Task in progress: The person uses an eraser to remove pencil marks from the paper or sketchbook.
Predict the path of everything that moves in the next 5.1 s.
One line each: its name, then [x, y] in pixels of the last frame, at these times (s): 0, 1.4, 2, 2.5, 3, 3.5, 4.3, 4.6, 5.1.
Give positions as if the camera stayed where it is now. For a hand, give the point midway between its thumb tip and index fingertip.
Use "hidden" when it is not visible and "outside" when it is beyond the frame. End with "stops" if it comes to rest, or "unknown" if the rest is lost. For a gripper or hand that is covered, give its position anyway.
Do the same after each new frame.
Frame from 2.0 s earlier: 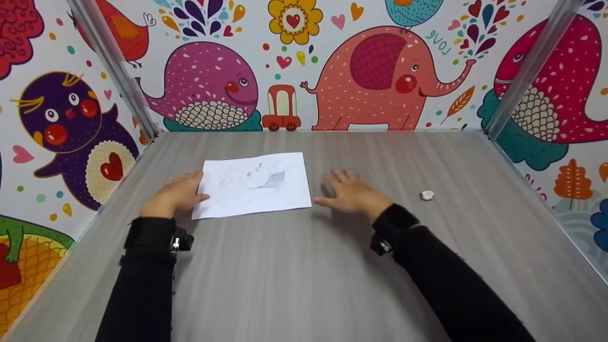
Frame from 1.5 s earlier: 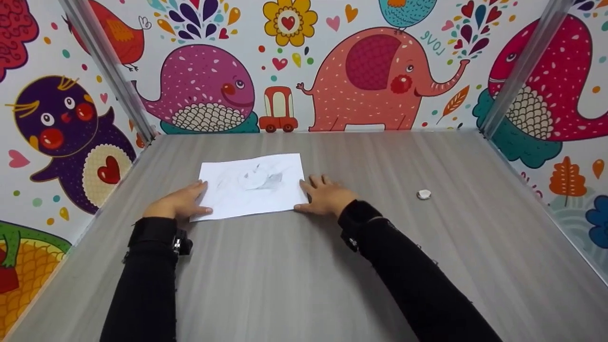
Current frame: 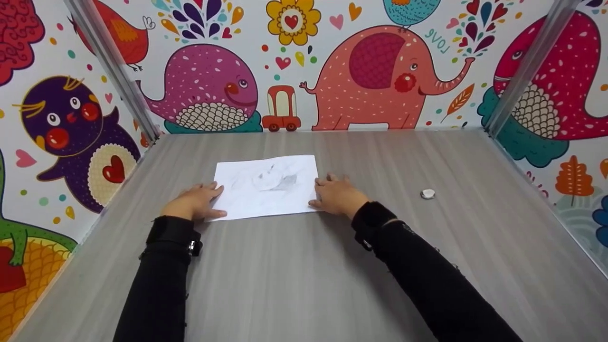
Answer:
white paper with pencil sketch: [265, 187] [296, 188] [312, 191] [319, 196] [323, 201] [326, 209] [330, 221] stops
left hand: [224, 204] [255, 203] [267, 205] [274, 210] [278, 216] [279, 226] [277, 239] [276, 215] [278, 225]
right hand: [311, 199] [346, 209] [361, 211] [371, 216] [377, 222] [382, 231] [388, 246] stops

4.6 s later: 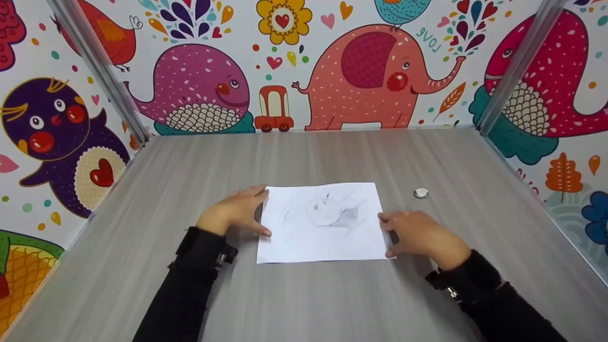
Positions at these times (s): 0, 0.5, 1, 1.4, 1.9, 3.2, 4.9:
white paper with pencil sketch: [324, 222] [325, 222] [327, 222] [326, 223] [325, 223] [337, 230] hidden
small white eraser: [421, 193] [421, 193] [421, 193] [420, 193] [422, 195] [333, 186] hidden
right hand: [382, 246] [383, 247] [425, 190] [422, 200] [423, 202] [330, 194] unknown

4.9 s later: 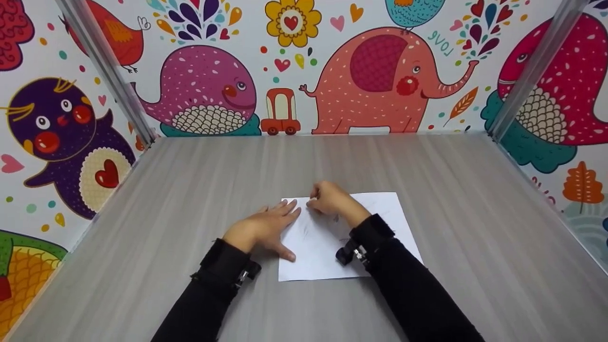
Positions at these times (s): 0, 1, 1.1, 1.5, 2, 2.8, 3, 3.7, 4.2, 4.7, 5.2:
small white eraser: hidden [328, 195] [314, 201] [331, 197] [322, 202] [327, 200] [310, 208] [310, 208] [311, 206] [318, 200] [333, 196]

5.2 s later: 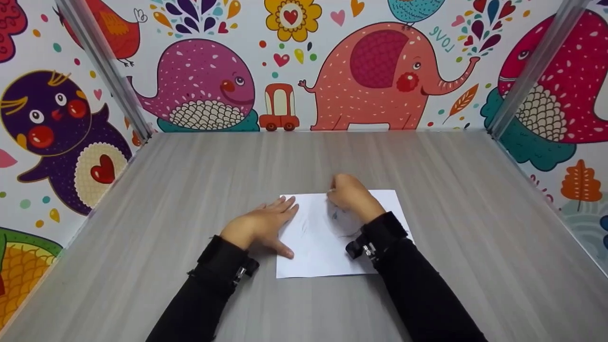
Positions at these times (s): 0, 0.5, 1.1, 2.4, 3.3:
small white eraser: [332, 193] [300, 216] [304, 208] [312, 200] [298, 219]
right hand: [329, 200] [301, 222] [305, 215] [311, 207] [300, 227]

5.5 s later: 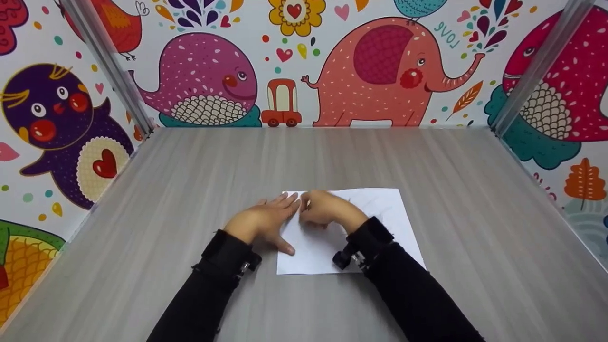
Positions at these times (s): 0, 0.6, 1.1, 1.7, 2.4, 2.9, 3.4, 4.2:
small white eraser: [304, 214] [305, 219] [295, 225] [307, 213] [295, 229] [308, 213] stops

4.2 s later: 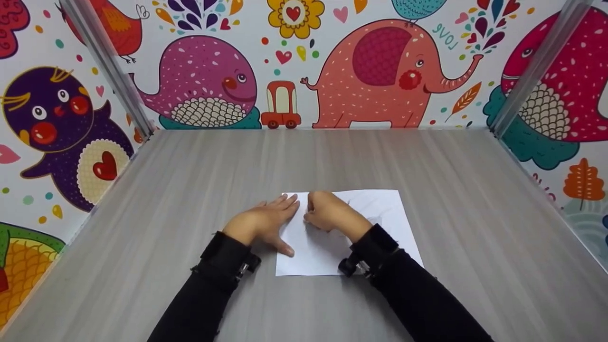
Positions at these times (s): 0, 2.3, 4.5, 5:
small white eraser: [308, 215] [303, 241] [314, 212] [309, 217]
right hand: [308, 225] [307, 245] [313, 223] [310, 228]

